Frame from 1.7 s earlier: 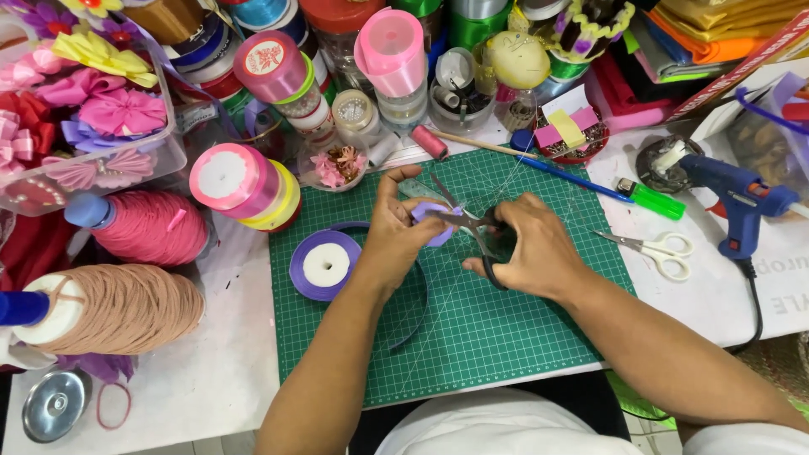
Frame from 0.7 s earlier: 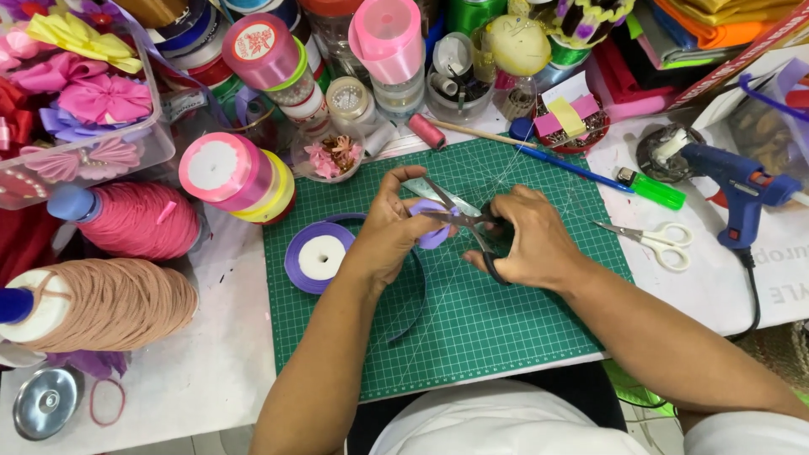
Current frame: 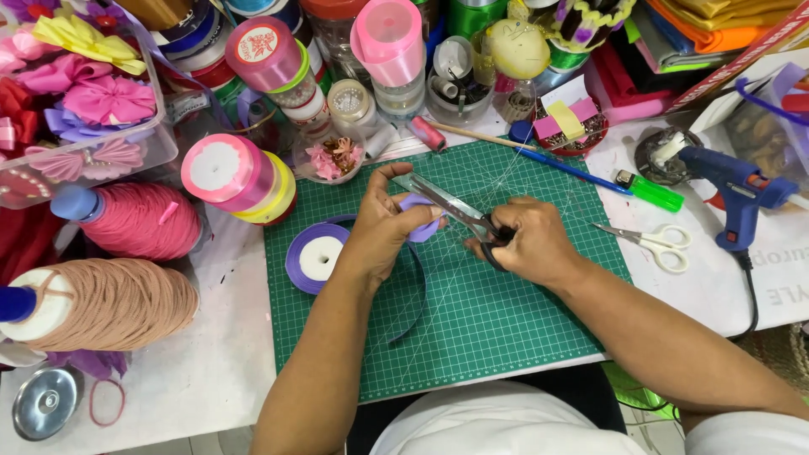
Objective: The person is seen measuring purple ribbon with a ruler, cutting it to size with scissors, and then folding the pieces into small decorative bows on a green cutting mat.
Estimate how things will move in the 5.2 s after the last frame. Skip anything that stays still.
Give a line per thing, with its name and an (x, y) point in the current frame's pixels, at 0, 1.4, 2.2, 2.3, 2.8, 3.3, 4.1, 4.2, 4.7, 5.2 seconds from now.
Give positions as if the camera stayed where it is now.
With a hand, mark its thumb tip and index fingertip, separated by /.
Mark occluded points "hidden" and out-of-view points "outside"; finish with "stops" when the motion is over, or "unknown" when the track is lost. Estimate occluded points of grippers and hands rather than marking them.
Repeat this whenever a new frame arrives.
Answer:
black-handled scissors: (470, 217) (487, 205) (503, 228) (506, 227) (522, 168) (515, 197) (547, 191) stops
folded purple ribbon bow: (423, 217) (420, 199) (455, 227) (455, 226) (441, 209) (420, 184) (474, 215) (475, 210) (483, 205) (499, 232)
left hand: (439, 214)/(411, 170) (436, 189)/(396, 158) (473, 223)/(442, 180) (471, 220)/(439, 180) (457, 202)/(424, 170) (437, 192)/(405, 163) (476, 233)/(449, 173) (480, 229)/(443, 164) (490, 224)/(460, 175) (495, 232)/(495, 224)
right hand: (471, 245)/(497, 243) (485, 227)/(501, 221) (473, 230)/(475, 215) (472, 225)/(473, 214) (494, 207)/(500, 195) (551, 228)/(552, 185) (475, 222)/(476, 215) (475, 218)/(475, 214) (487, 207)/(487, 205) (495, 224)/(495, 212)

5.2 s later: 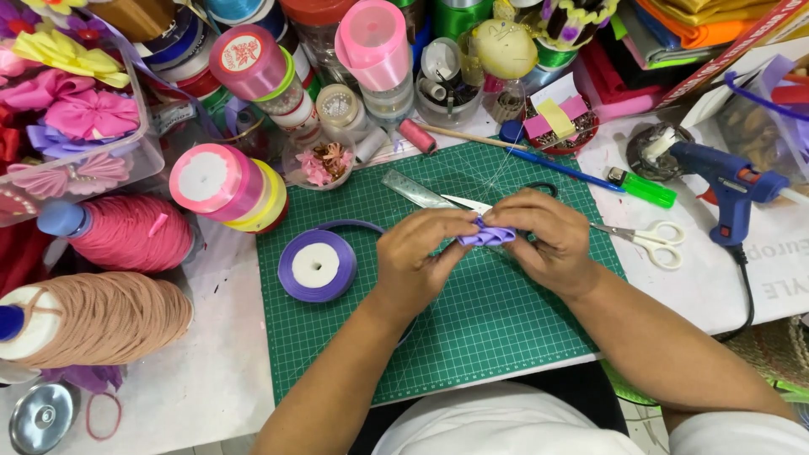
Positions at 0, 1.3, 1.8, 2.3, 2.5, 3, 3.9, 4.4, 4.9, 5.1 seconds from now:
folded purple ribbon bow: (487, 235) (481, 242) (462, 206) (456, 207) (454, 208) (376, 174) (396, 181) (390, 193) (383, 186) (383, 186)
left hand: (483, 235)/(483, 228) (475, 232)/(468, 197) (424, 190)/(449, 187) (461, 213)/(454, 189) (467, 219)/(458, 194) (377, 174)/(369, 157) (397, 181)/(387, 165) (382, 189)/(377, 174) (452, 216)/(449, 206) (441, 206)/(440, 205)
right hand: (483, 227)/(483, 215) (479, 228)/(476, 217) (481, 215)/(484, 218) (474, 217)/(474, 214) (475, 212)/(470, 210) (419, 290)/(403, 247) (435, 219)/(434, 211) (454, 189)/(450, 192) (455, 208)/(452, 216) (459, 206)/(458, 203)

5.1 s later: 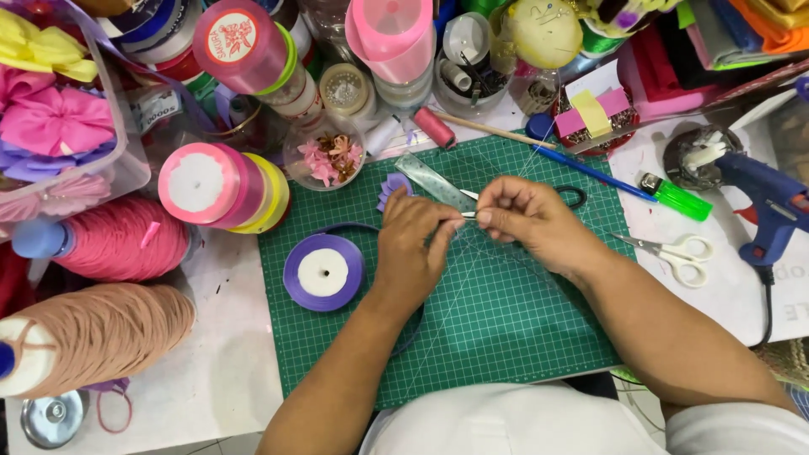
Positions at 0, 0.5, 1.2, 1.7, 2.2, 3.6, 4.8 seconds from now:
sewing needle with thread: (469, 216) (453, 202) (468, 212) (476, 211) (467, 232) (462, 223) (468, 222)
left hand: (462, 220)/(461, 218) (434, 198)/(434, 201) (463, 215)/(461, 216) (459, 218)/(464, 213) (467, 230)/(470, 222) stops
right hand: (479, 214)/(478, 211) (481, 207)/(474, 195) (484, 199)/(481, 201) (489, 198)/(492, 194) (474, 233)/(472, 231) (464, 225)/(468, 225) (469, 222)/(470, 213)

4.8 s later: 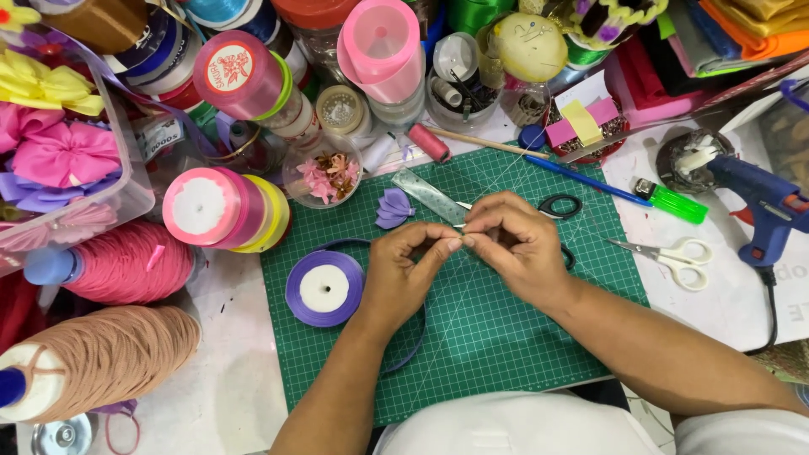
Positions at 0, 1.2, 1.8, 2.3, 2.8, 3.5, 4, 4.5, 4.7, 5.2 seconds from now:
black-handled scissors: (554, 211) (554, 211) (554, 211) (554, 211) (526, 242) (582, 232) stops
purple ribbon roll: (325, 288) (325, 288) (325, 288) (325, 288) (325, 288) (325, 288) (325, 288) (325, 288) (325, 288) (342, 309)
clear plastic ruler: (434, 200) (434, 200) (434, 200) (434, 200) (434, 200) (508, 264) (525, 255) (553, 293) (537, 331) (507, 353)
sewing needle with thread: (461, 236) (463, 238) (459, 236) (415, 216) (342, 201) (358, 176) hidden hidden hidden hidden
left hand: (458, 238)/(461, 235) (468, 247)/(464, 229) (454, 233)/(452, 231) (411, 218)/(412, 218) (333, 200)/(341, 204) (352, 172)/(353, 175) (364, 184)/(355, 176) (377, 204)/(388, 197) (390, 202)/(395, 194) (371, 333)/(342, 240)
right hand: (463, 235)/(464, 227) (463, 238)/(461, 243) (464, 239)/(461, 237) (507, 197)/(498, 189) (528, 245)/(540, 239) (532, 281)/(535, 262) (570, 263)/(562, 254) (601, 322)/(584, 297) (584, 346)/(568, 323) (559, 360)/(538, 331)

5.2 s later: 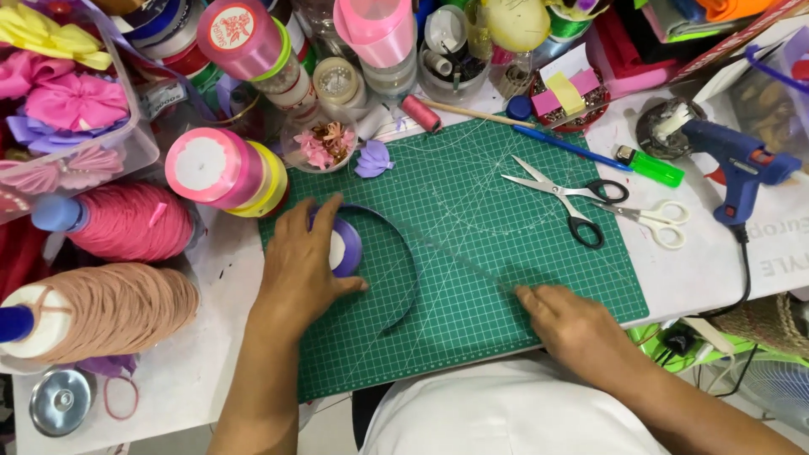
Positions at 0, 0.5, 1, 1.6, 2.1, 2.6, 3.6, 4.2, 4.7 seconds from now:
purple ribbon roll: (334, 248) (303, 257) (90, 355) (134, 322) (298, 282) (277, 271) (355, 230) (329, 234) (329, 234)
clear plastic ruler: (487, 274) (458, 286) (420, 316) (393, 335) (519, 290) (468, 306) (552, 263) (554, 229) (615, 102)
left hand: (363, 289)/(334, 197) (334, 280)/(291, 187) (189, 344)/outside (227, 320)/(38, 230) (340, 295)/(265, 185) (339, 286)/(212, 172) (393, 255)/(360, 182) (442, 168)/(451, 149) (411, 149)/(408, 121)
right hand: (542, 312)/(522, 284) (509, 321)/(494, 291) (479, 350)/(450, 328) (449, 341)/(427, 339) (549, 304)/(536, 284) (494, 315)/(474, 299) (567, 276)/(543, 257) (545, 178)/(590, 97) (549, 103)/(603, 62)

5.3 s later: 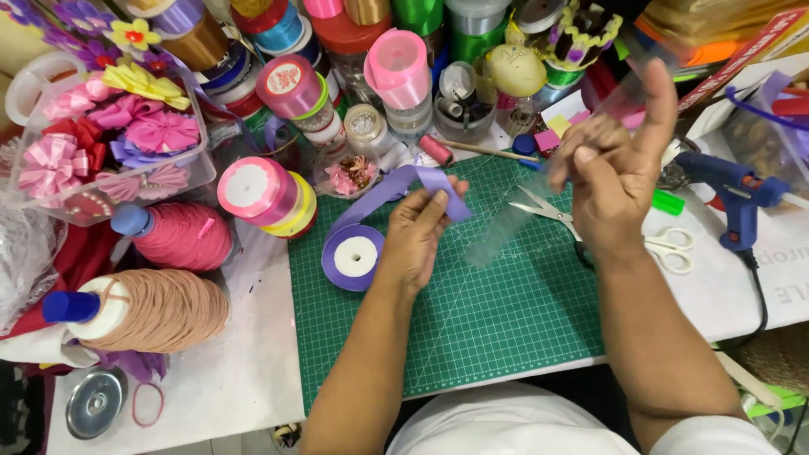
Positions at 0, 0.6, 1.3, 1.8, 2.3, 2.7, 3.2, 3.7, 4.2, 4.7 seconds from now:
clear plastic ruler: (569, 162) (475, 190) (493, 195) (510, 222) (510, 225) (514, 220) (529, 210) (540, 213) stops
left hand: (444, 196)/(451, 179) (395, 180)/(388, 175) (426, 190)/(389, 167) (459, 207)/(429, 187) (460, 207)/(430, 187) (463, 206)/(433, 184) (431, 191)/(429, 186) (443, 201)/(436, 190) (444, 201)/(438, 191) (451, 206)/(443, 189)
right hand: (574, 146)/(649, 71) (502, 204)/(474, 176) (495, 196)/(482, 176) (508, 221)/(494, 213) (511, 225)/(500, 227) (513, 220)/(504, 222) (528, 210)/(526, 219) (540, 215)/(535, 221) stops

